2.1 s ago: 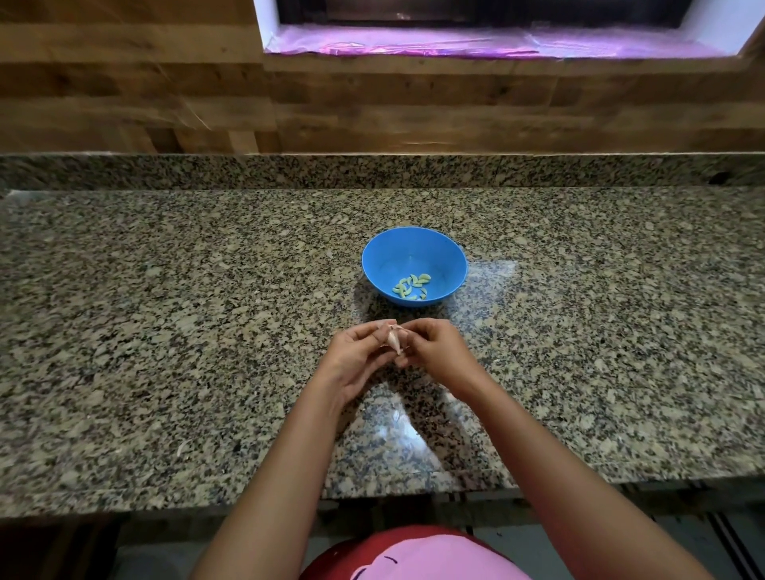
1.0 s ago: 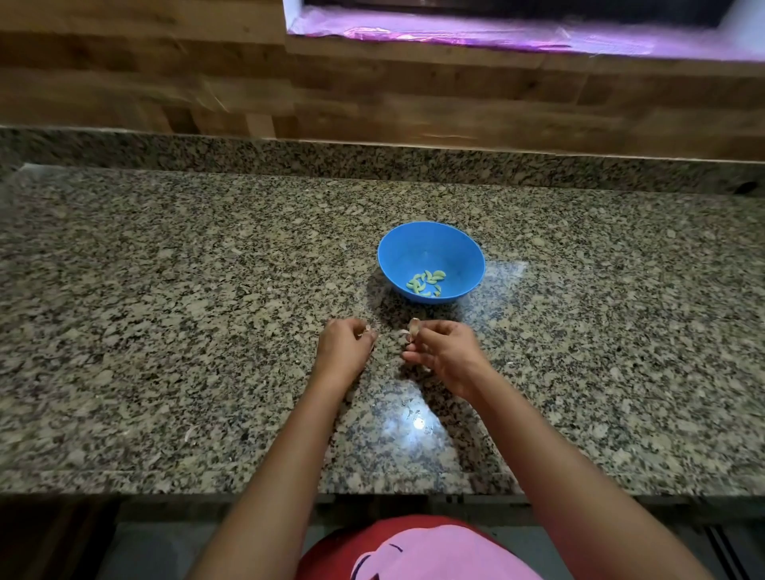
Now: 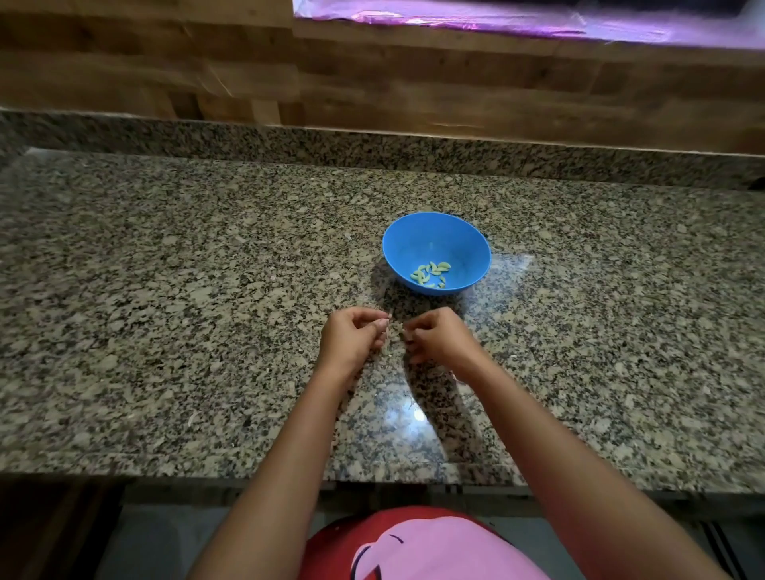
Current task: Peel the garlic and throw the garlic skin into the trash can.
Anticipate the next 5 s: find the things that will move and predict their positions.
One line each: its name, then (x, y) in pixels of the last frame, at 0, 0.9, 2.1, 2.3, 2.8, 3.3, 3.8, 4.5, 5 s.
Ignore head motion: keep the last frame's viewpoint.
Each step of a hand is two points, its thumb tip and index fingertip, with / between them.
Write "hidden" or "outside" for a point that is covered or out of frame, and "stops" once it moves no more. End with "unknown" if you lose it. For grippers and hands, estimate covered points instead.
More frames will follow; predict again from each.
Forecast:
left hand: (383, 324)/(385, 320) (429, 359)/(419, 331) (438, 322)/(442, 333) (438, 324)/(438, 337) (438, 318)/(438, 330) (443, 321)/(443, 328) (441, 323)/(444, 334) (433, 343)/(440, 339) (442, 341)/(432, 334)
right hand: (415, 336)/(402, 333) (451, 346)/(442, 349) (447, 335)/(449, 342) (457, 337)/(456, 343) (452, 331)/(449, 342) (457, 336)/(450, 346) (454, 329)/(449, 338) (446, 345)/(452, 350) (444, 342)/(443, 340)

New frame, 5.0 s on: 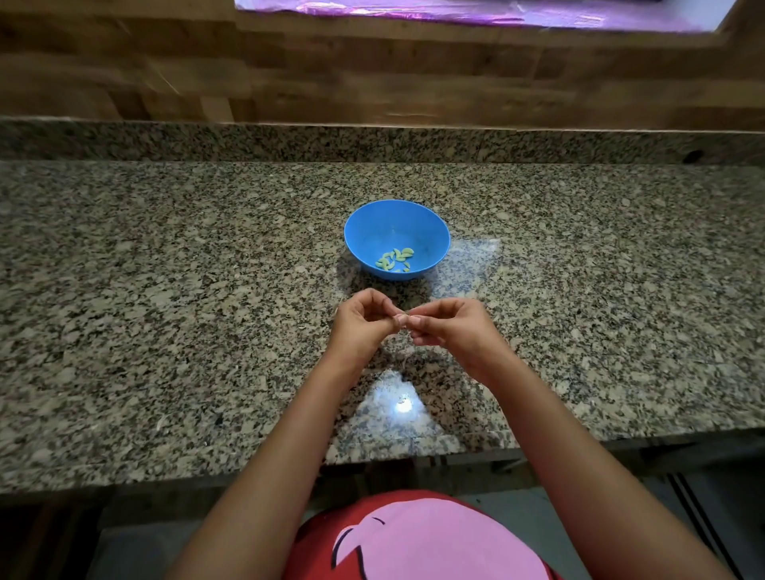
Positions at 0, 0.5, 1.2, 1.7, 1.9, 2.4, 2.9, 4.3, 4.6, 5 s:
small garlic clove: (400, 318) (400, 317) (415, 313) (417, 309) (420, 312) (420, 315) (419, 316) (425, 317) (426, 321) (420, 319)
left hand: (406, 322)/(395, 315) (396, 319)/(390, 318) (412, 312)/(411, 314) (414, 309)/(414, 312) (416, 310)/(417, 313) (421, 317)/(419, 316) (420, 316)/(417, 315) (421, 313)/(421, 316) stops
right hand: (408, 321)/(408, 320) (409, 322)/(406, 320) (417, 316)/(415, 310) (416, 317)/(414, 305) (419, 318)/(415, 303) (423, 317)/(419, 311) (422, 317)/(418, 313) (427, 319)/(431, 305) (439, 323)/(434, 308) (417, 322)/(418, 317)

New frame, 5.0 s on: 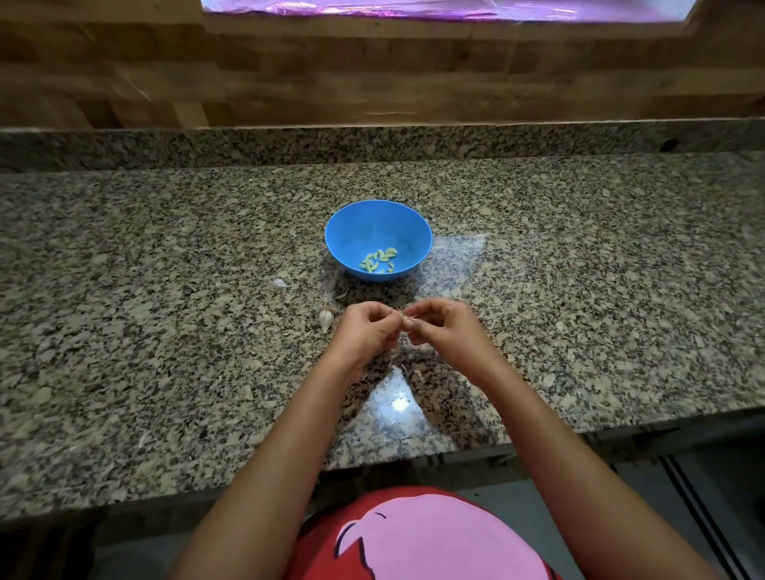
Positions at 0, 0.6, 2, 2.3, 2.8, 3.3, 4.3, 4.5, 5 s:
small garlic clove: (404, 319) (412, 318) (411, 314) (414, 315) (411, 311) (432, 309) (419, 318) (416, 314) (411, 299)
left hand: (402, 315)/(404, 322) (413, 316)/(406, 324) (412, 312)/(406, 316) (410, 312)/(413, 315) (410, 308)/(407, 309) (410, 328)/(415, 327) (424, 318)/(421, 312) (417, 318)/(419, 310) (408, 304)/(407, 298)
right hand: (401, 323)/(402, 318) (412, 320)/(409, 322) (411, 312)/(408, 312) (417, 320)/(412, 316) (412, 314)/(412, 314) (432, 317)/(421, 305) (421, 322)/(419, 317) (419, 322)/(417, 317) (415, 305)/(417, 299)

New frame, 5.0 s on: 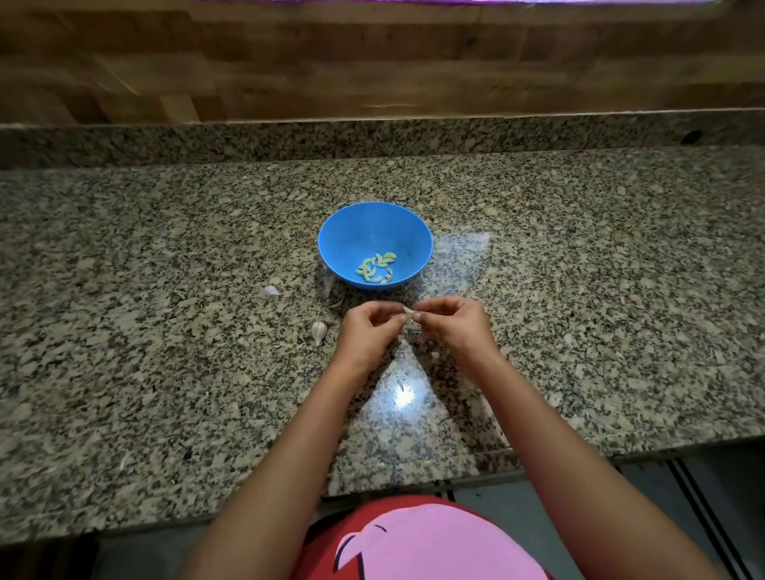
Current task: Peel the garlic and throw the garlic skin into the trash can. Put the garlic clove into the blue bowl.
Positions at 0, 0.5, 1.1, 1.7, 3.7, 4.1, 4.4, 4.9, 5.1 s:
papery garlic skins: hidden hidden (402, 356) (380, 357) outside hidden hidden hidden hidden
left hand: (405, 316)/(405, 310) (410, 316)/(415, 308) (355, 339)/(360, 327) (353, 342)/(356, 334) outside outside outside (361, 312)/(368, 313) (363, 305)/(373, 302)
right hand: (413, 317)/(416, 311) (408, 323)/(412, 320) (392, 335)/(419, 302) (383, 384)/(375, 367) outside outside (65, 491)/(54, 488) (408, 315)/(413, 316) (421, 309)/(422, 310)

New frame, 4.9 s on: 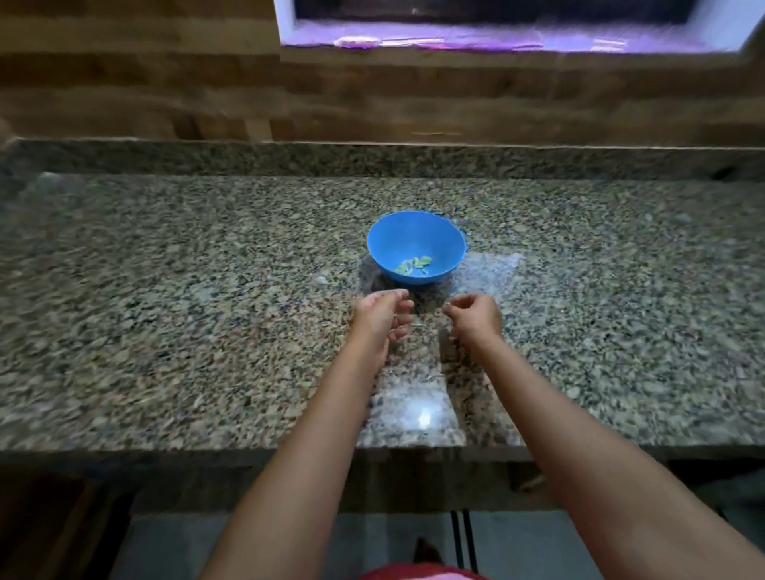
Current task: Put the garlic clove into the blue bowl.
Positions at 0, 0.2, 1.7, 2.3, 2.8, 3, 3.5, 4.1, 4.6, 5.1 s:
left hand: (402, 295)/(408, 295) (402, 292)/(411, 290) (412, 296)/(415, 297) (412, 341)/(407, 320) (421, 325)/(426, 328) (422, 315)/(426, 319) (422, 313)/(423, 322) (417, 315)/(420, 321) (422, 320)/(425, 318) (404, 315)/(415, 315)
right hand: (440, 307)/(444, 309) (451, 304)/(452, 307) (419, 298)/(415, 296) (451, 344)/(441, 347) (429, 331)/(427, 331) (435, 326)/(427, 331) (431, 324)/(430, 337) (427, 315)/(425, 325) (428, 323)/(430, 333) (430, 324)/(423, 331)

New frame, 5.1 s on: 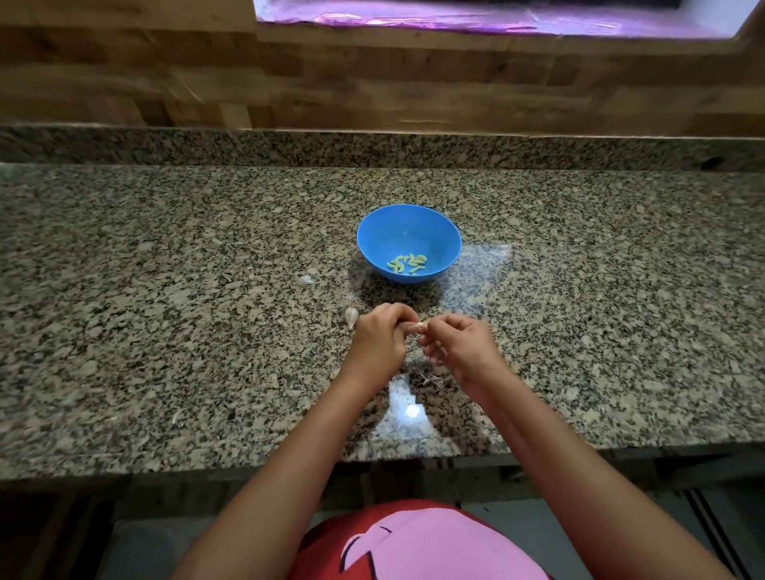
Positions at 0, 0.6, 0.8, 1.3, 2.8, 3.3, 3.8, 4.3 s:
small garlic clove: (422, 325) (408, 329) (400, 324) (405, 319) (423, 326) (424, 318) (431, 318) (432, 318)
left hand: (398, 319)/(410, 318) (402, 323)/(402, 317) (388, 319)/(390, 314) (405, 319)/(407, 313) (425, 329)/(402, 317) (428, 319)/(408, 320) (423, 315)/(429, 319) (435, 314)/(428, 317)
right hand: (426, 328)/(418, 335) (418, 338)/(419, 346) (415, 332)/(420, 340) (423, 326)/(412, 320) (429, 324)/(425, 319) (423, 320)/(423, 317) (435, 317)/(433, 312) (432, 317)/(430, 315)

